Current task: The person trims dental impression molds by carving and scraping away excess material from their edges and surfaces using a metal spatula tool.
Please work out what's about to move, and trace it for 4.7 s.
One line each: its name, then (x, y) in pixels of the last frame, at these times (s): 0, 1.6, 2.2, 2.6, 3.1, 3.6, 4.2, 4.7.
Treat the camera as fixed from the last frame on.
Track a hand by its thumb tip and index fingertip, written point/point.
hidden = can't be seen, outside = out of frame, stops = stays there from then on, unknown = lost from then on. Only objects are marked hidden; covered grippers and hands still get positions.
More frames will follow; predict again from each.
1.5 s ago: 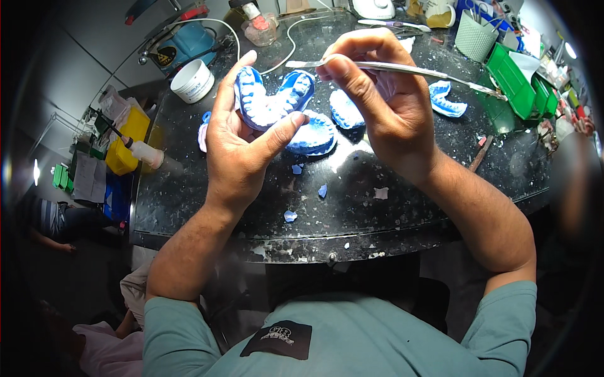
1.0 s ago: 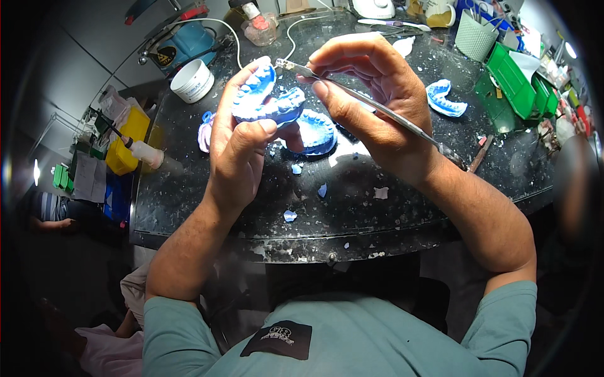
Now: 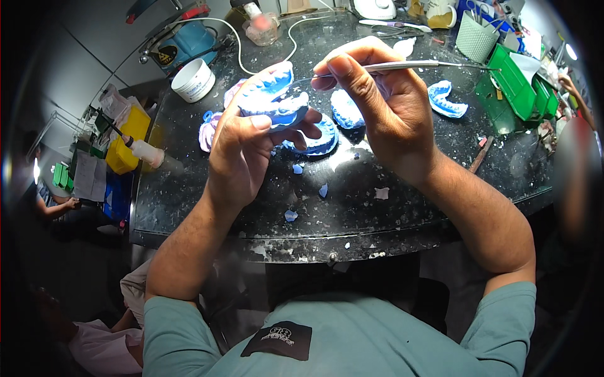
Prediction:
metal spatula tool: (392, 66) (374, 101) (405, 75) (392, 82) (466, 60) (455, 51) (406, 73) (412, 79)
blue U-shaped dental mold: (270, 98) (277, 101) (320, 49) (373, 72) stops
blue U-shaped dental mold: (444, 101) (444, 101) (444, 101) (444, 101) (444, 101) (422, 78) (293, 86) (294, 81)
left hand: (261, 118)/(285, 75) (242, 93)/(286, 69) (254, 86)/(279, 70) (254, 87)/(264, 88) (235, 87)/(247, 99) (271, 106)/(273, 73) (271, 103)/(296, 88) (275, 99)/(286, 71)
right hand: (336, 72)/(323, 69) (319, 75)/(305, 62) (335, 64)/(331, 58) (372, 77)/(380, 68) (440, 73)/(431, 62) (421, 56)/(413, 42) (354, 61)/(334, 53) (349, 71)/(333, 47)

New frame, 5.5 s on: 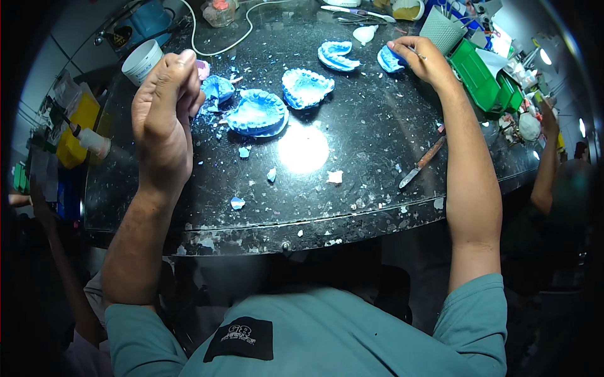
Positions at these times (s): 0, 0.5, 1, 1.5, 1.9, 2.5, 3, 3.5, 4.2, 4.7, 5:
metal spatula tool: (415, 52) (355, 66) (364, 69) (337, 92) (375, 68) (320, 81) (322, 130) (322, 134) (315, 139) (318, 139) (321, 138)
blue full-palate dental mold: (258, 114) (258, 114) (249, 112) (245, 85) (220, 88) (209, 87) (210, 89) stops
left hand: (182, 55)/(200, 74) (208, 67)/(219, 59) (242, 112)/(238, 95) (234, 103)/(217, 75) (235, 100)/(234, 58) (238, 97)/(234, 51) (237, 98)/(233, 53) (233, 104)/(228, 57) (234, 107)/(226, 56) (228, 109)/(224, 56) (223, 111)/(225, 58)
right hand: (388, 45)/(389, 47) (313, 62)/(303, 45) (310, 49)/(305, 37) (286, 98)/(273, 62) (321, 30)/(281, 16) (281, 87)/(271, 62) (277, 104)/(258, 96) (267, 106)/(250, 96) (275, 112)/(258, 113) stops

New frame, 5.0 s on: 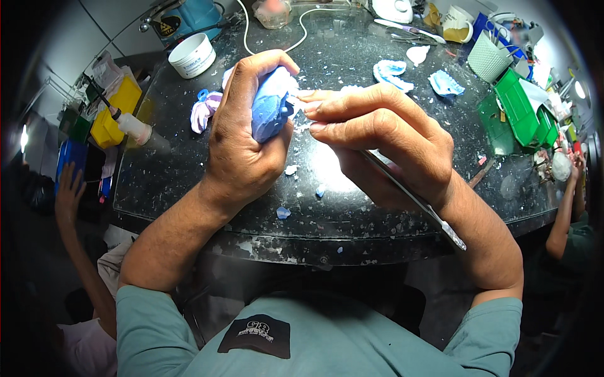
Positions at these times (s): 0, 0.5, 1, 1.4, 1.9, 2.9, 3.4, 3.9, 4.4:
metal spatula tool: (382, 166) (378, 166) (378, 164) (378, 165) (379, 163) (418, 102) (413, 41) (405, 80) (380, 93)
blue full-palate dental mold: (274, 103) (272, 102) (273, 102) (276, 102) (275, 101) (273, 91) (270, 112) (271, 119) (284, 149)
left hand: (281, 119)/(290, 66) (283, 119)/(290, 65) (277, 117)/(285, 62) (280, 120)/(287, 63) (282, 122)/(290, 68) (280, 90)/(296, 73) (255, 70)/(294, 83) (248, 57)/(315, 89) (263, 67)/(335, 139)
right hand: (336, 130)/(327, 131) (335, 131)/(328, 134) (334, 133)/(325, 132) (334, 131)/(331, 124) (333, 133)/(324, 130) (362, 97)/(352, 66) (400, 63)/(360, 50) (369, 84)/(348, 64) (343, 114)/(326, 102)

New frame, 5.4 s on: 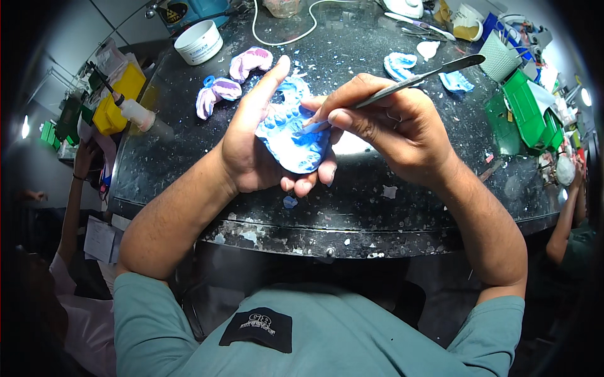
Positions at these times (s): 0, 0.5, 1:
metal spatula tool: (392, 90) (397, 72) (397, 76)
right hand: (341, 114)/(330, 105) (356, 96)/(344, 87) (347, 106)/(339, 94)

